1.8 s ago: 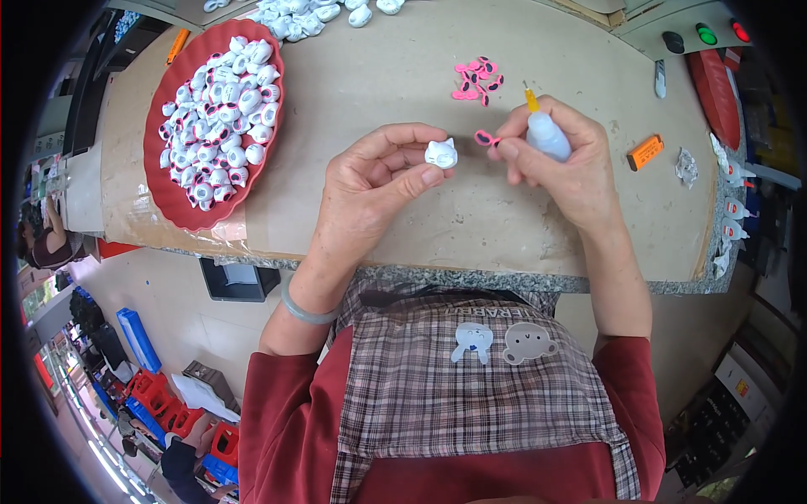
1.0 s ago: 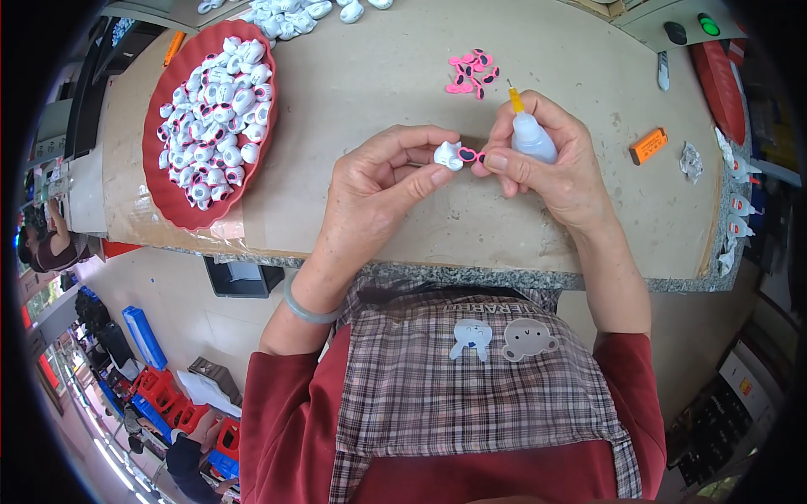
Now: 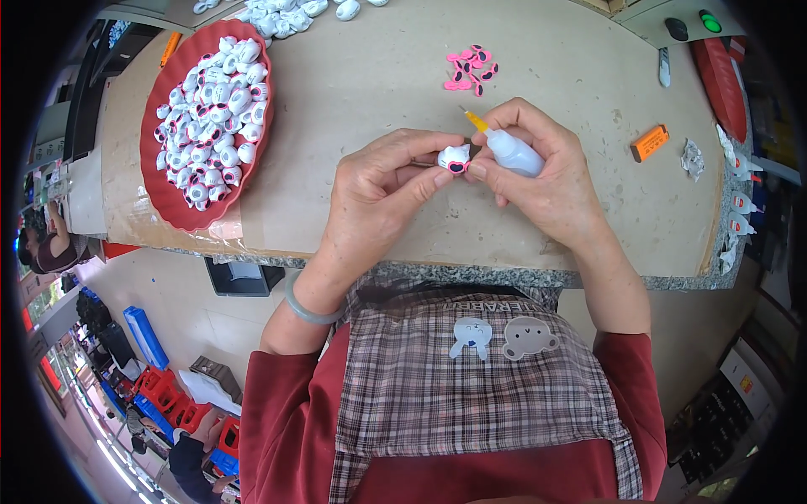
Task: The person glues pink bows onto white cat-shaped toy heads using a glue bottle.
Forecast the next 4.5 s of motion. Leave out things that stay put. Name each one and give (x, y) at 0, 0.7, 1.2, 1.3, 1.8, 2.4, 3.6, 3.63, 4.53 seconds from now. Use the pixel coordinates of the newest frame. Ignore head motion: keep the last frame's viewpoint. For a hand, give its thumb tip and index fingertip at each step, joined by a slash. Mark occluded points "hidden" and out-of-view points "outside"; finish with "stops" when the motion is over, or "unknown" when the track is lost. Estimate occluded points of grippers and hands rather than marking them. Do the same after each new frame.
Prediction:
glue bottle with yellow nozzle: (512, 151) (501, 162) (507, 158) (505, 158) (509, 149) (519, 133) (537, 128) (536, 130) (562, 118)
white cat toy head: (454, 157) (448, 156) (451, 154) (449, 154) (447, 152) (445, 142) hidden hidden hidden
pink glasses-shaped bow: (460, 168) (453, 166) (454, 165) (454, 166) (449, 163) (445, 152) hidden hidden hidden
white cat toy head: (348, 9) (348, 9) (348, 9) (348, 9) (348, 9) (348, 9) hidden hidden (437, 122)
left hand: (453, 174)/(461, 140) (445, 167)/(448, 137) (446, 170)/(450, 135) (445, 169)/(451, 136) (440, 165)/(445, 131) (429, 151)/(447, 123) (358, 26)/(354, 5) (358, 23)/(354, 5) (426, 130)/(442, 100)
right hand: (475, 167)/(481, 140) (459, 163)/(479, 135) (466, 164)/(473, 141) (466, 166)/(472, 145) (468, 160)/(466, 142) (477, 145)/(475, 133) (497, 134)/(495, 125) (496, 137)/(494, 126) (540, 125)/(554, 82)

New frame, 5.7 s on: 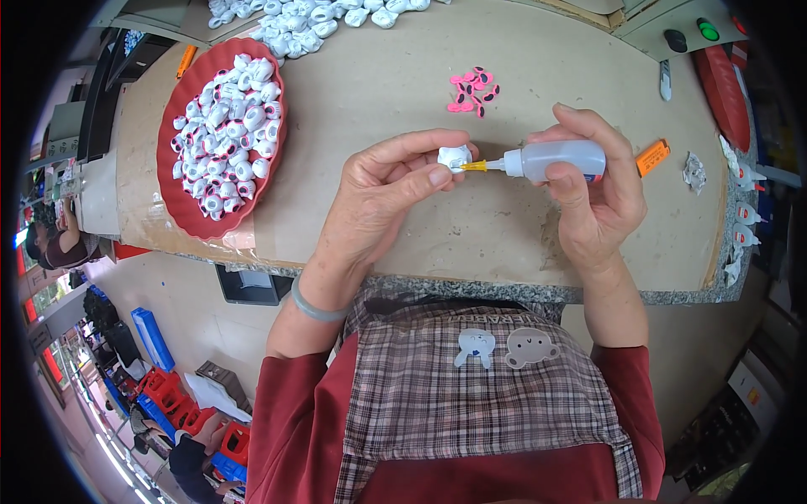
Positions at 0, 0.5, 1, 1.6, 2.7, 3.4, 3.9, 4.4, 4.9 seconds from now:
glue bottle with yellow nozzle: (552, 160) (556, 158) (553, 159) (546, 160) (558, 155) (556, 156) (550, 157) (560, 150) (551, 124)
white cat toy head: (454, 157) (449, 157) (448, 158) (451, 157) (444, 160) (444, 157) (447, 158) (441, 154) (419, 163)
left hand: (444, 174)/(459, 135) (443, 171)/(454, 136) (441, 171)/(451, 136) (445, 171)/(455, 136) (429, 168)/(449, 135) (432, 163)/(451, 130) (434, 164)/(454, 132) (428, 163)/(447, 127) (407, 173)/(427, 140)
right hand: (542, 167)/(559, 115) (555, 163)/(570, 105) (543, 163)/(562, 113) (534, 166)/(552, 115) (558, 159)/(571, 103) (554, 157)/(564, 104) (545, 156)/(561, 108) (549, 152)/(569, 106) (517, 125)/(521, 108)

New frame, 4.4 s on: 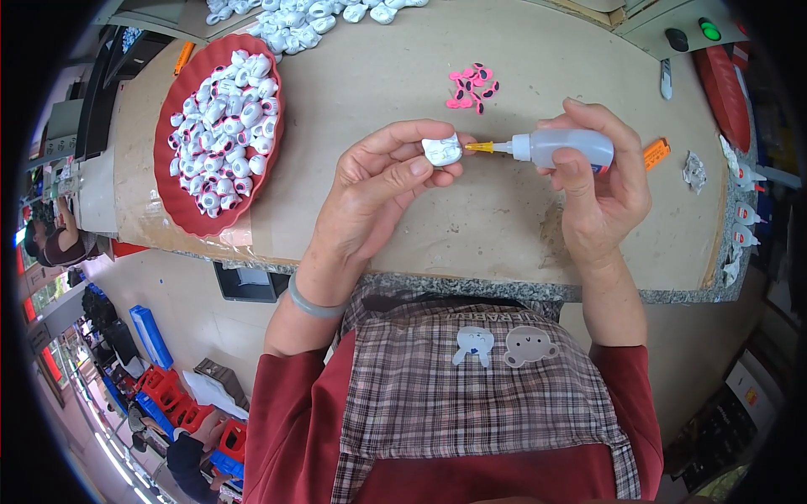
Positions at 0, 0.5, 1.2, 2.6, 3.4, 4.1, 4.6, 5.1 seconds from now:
glue bottle with yellow nozzle: (561, 147) (552, 122) (509, 122) (504, 172) (519, 150) (512, 168) (539, 140) (547, 131)
white cat toy head: (441, 150) (421, 159) (401, 157) (446, 166) (441, 159) (417, 158) hidden hidden
pink glasses-shaped bow: hidden hidden hidden (448, 175) (447, 170) (425, 169) hidden hidden
white cat toy head: (383, 14) (383, 14) (383, 14) (383, 14) (383, 14) (383, 14) (383, 14) (400, 37)
left hand: (427, 160)/(448, 124) (406, 169)/(426, 136) (387, 167)/(404, 132) (447, 180)/(453, 152) (437, 170)/(445, 138) (400, 170)/(401, 138) (358, 54)/(361, 27) (398, 46)/(401, 26)
right hand: (550, 149)/(570, 103) (518, 122)/(522, 105) (500, 119)/(494, 109) (459, 177)/(480, 151) (464, 167)/(472, 141) (463, 175)/(469, 148) (493, 140)/(488, 103) (513, 128)/(509, 100)

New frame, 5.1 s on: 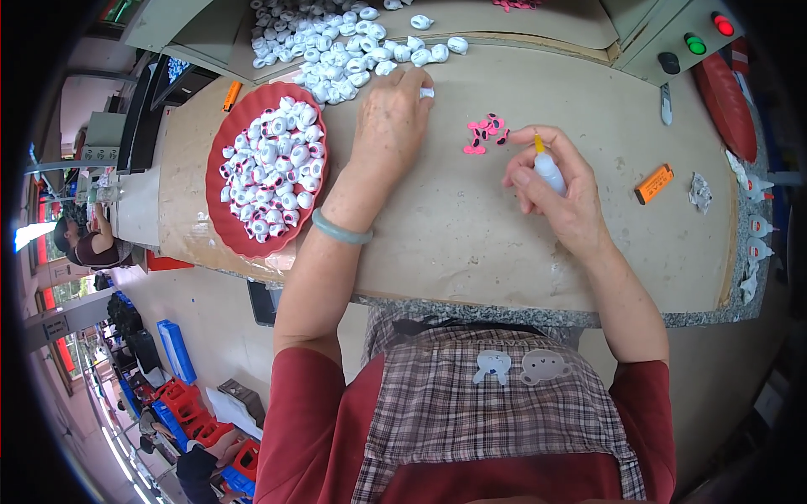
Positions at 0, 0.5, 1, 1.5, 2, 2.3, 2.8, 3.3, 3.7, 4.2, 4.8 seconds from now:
glue bottle with yellow nozzle: (549, 171) (552, 161) (559, 185) (546, 197) (548, 195) (545, 195) (541, 194) (554, 190) stops
white cat toy head: (425, 92) (458, 181) (465, 198) (467, 200) (469, 201) (464, 198) stops
left hand: (424, 99)/(425, 81) (449, 186)/(462, 155) (457, 210)/(469, 177) unknown
right hand: (519, 171)/(516, 146) (537, 168)/(536, 141) (554, 184)/(559, 136) (536, 198)/(547, 149) (533, 198)/(548, 150) unknown

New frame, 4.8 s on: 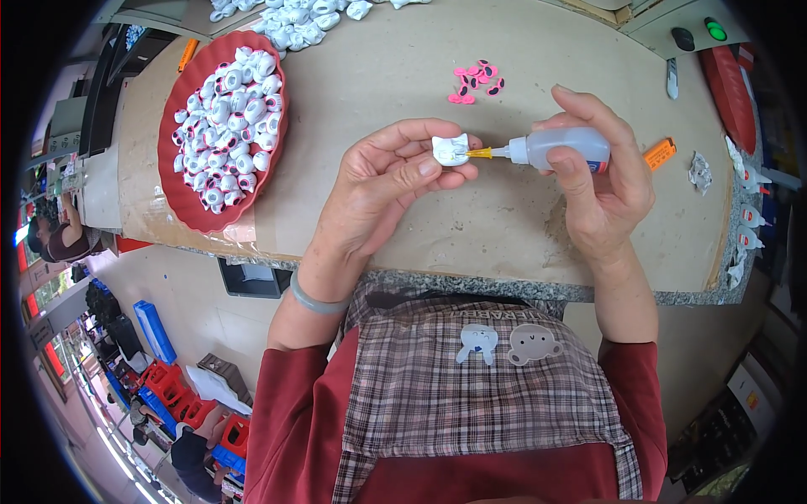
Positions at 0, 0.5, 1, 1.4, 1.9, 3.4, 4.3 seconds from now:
glue bottle with yellow nozzle: (559, 149) (555, 148) (559, 147) (555, 148) (581, 100) (538, 150) (523, 159)
white cat toy head: (450, 150) (452, 154) (450, 151) (449, 149) (444, 151) (462, 163) (461, 158)
right hand: (543, 149)/(559, 98) (542, 148)/(552, 99) (545, 147)/(556, 98) (539, 149)/(550, 100) (555, 104)/(572, 74) (488, 172)/(505, 156) (482, 165)/(488, 143)

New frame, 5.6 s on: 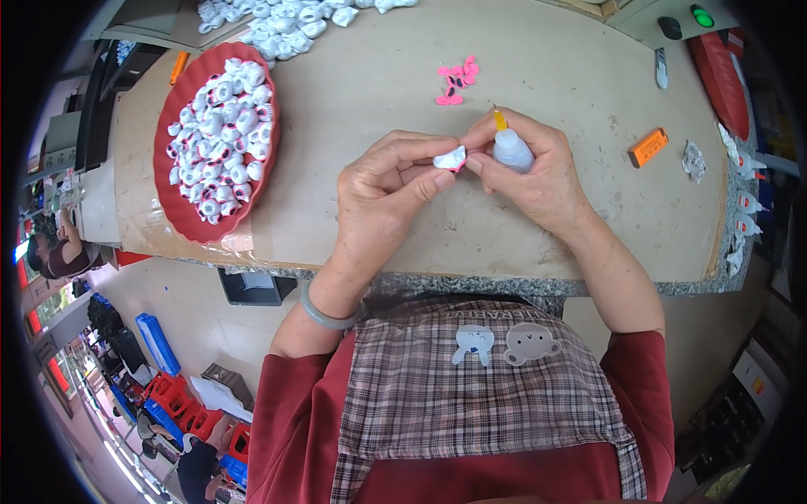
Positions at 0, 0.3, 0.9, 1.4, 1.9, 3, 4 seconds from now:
glue bottle with yellow nozzle: (511, 149) (545, 136) (528, 145) (520, 151) (519, 149) (544, 135) (551, 127)
white cat toy head: (449, 159) (297, 134) (332, 119) (318, 117) hidden hidden hidden
pink glasses-shaped bow: (458, 166) (313, 136) (337, 127) (331, 127) hidden hidden hidden
white cat toy head: outside outside outside outside outside hidden (432, 98)
left hand: (449, 177)/(451, 142) (307, 146)/(292, 116) (320, 133)/(333, 89) (309, 123)/(320, 95) (174, 136)/(188, 119) (432, 31)/(440, 18) (431, 108)/(438, 86)
right hand: (474, 159)/(470, 147) (498, 144)/(493, 126) (487, 154)/(483, 143) (482, 163)/(482, 152) (482, 162)/(482, 151) (502, 143)/(499, 132) (537, 120)/(531, 95)

